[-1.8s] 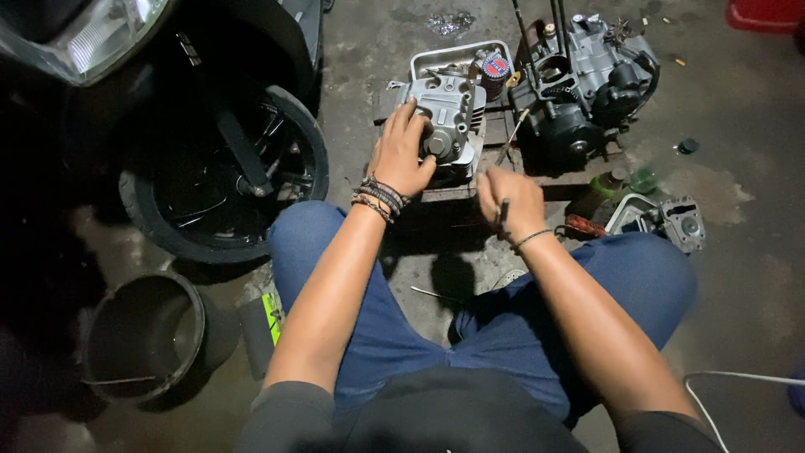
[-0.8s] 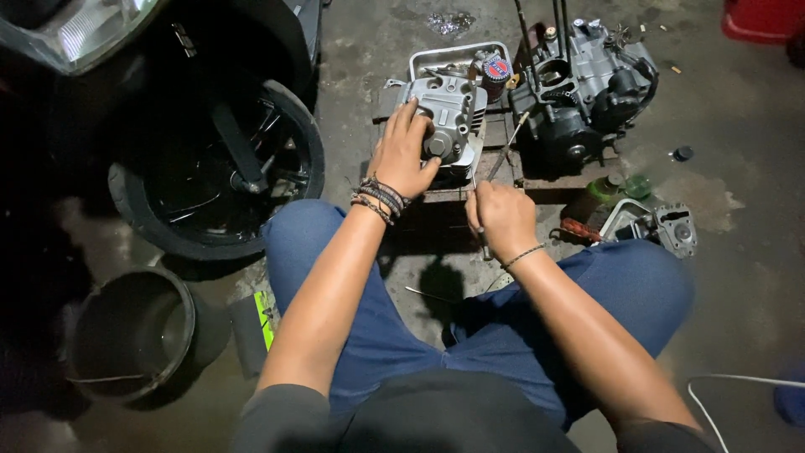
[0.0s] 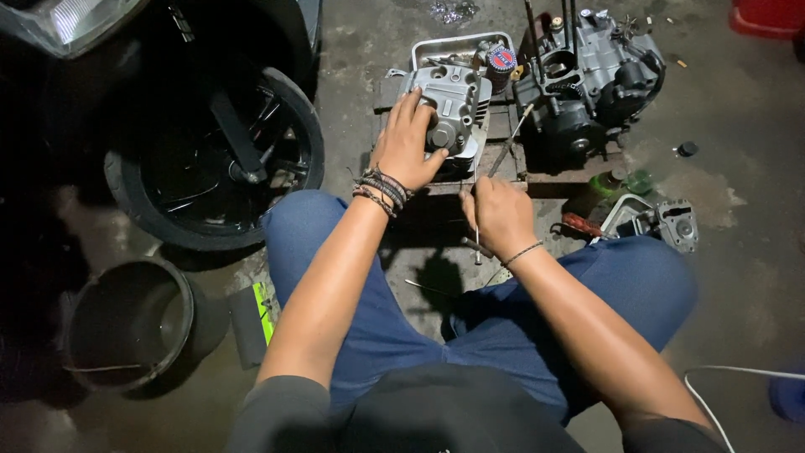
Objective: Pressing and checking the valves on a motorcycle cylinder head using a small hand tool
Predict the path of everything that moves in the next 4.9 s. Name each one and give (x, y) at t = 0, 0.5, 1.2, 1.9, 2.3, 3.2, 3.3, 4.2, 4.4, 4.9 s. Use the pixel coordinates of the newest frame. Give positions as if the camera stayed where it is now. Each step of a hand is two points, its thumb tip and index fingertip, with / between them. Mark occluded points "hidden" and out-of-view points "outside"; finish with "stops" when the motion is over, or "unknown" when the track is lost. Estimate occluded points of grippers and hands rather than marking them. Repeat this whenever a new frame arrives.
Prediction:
metal T-handle socket wrench: (477, 226) (492, 195) (535, 173) (519, 152) (535, 151) (530, 152) stops
left hand: (443, 154)/(430, 119) (449, 151)/(435, 119) (474, 170)/(469, 154) (475, 151)/(459, 148) (461, 138)/(445, 84) (446, 157)/(419, 93) stops
right hand: (466, 197)/(485, 197) (475, 177)/(489, 188) (519, 154)/(507, 170) (490, 157)/(487, 145) (528, 152)/(526, 145) (502, 158)/(495, 155) (503, 153)/(496, 150) (504, 159)/(494, 154) stops

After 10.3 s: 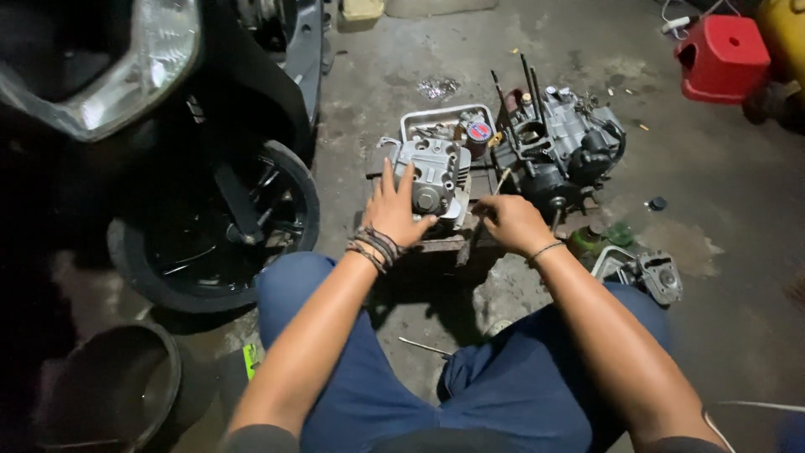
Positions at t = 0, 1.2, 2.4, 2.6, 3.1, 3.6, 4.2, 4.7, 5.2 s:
left hand: (431, 220)/(408, 165) (443, 221)/(443, 151) (439, 237)/(454, 158) stops
right hand: (487, 218)/(478, 213) (491, 214)/(485, 211) (480, 214)/(487, 202) (480, 216)/(486, 205) (475, 219)/(485, 210) (482, 214)/(489, 207) (479, 221)/(486, 215) (478, 220)/(486, 211) (483, 224)/(492, 222)

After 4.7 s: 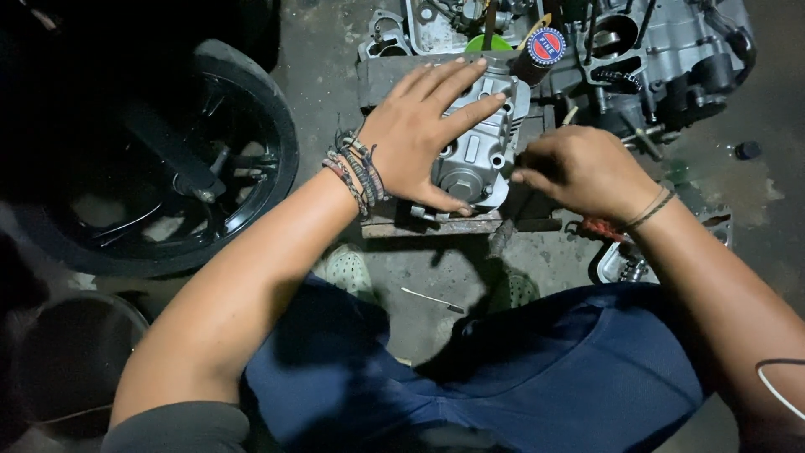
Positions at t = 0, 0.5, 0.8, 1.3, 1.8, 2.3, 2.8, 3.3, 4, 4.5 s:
metal T-handle socket wrench: (581, 151) (582, 169) (579, 174) (580, 178) (584, 179) (586, 183) (584, 192) (587, 193) (586, 192) (598, 186)
right hand: (518, 181)/(529, 165) (523, 187)/(537, 183) (523, 193)/(535, 191) (519, 189)/(534, 184) (527, 190)/(530, 186) (525, 191)/(522, 184) (535, 199)/(516, 191) (548, 199)/(516, 184) (556, 201)/(515, 180) (567, 192)/(526, 168)

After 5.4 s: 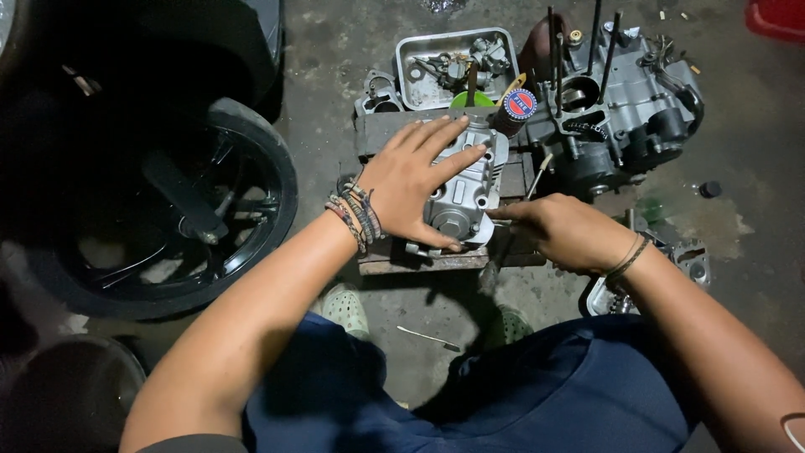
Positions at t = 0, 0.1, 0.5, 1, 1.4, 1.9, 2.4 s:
right hand: (521, 235)/(495, 220) (540, 238)/(497, 220) (520, 233)/(493, 209) (526, 229)/(501, 205) (513, 226)/(496, 206) (523, 228)/(499, 198) (528, 225)/(503, 201)

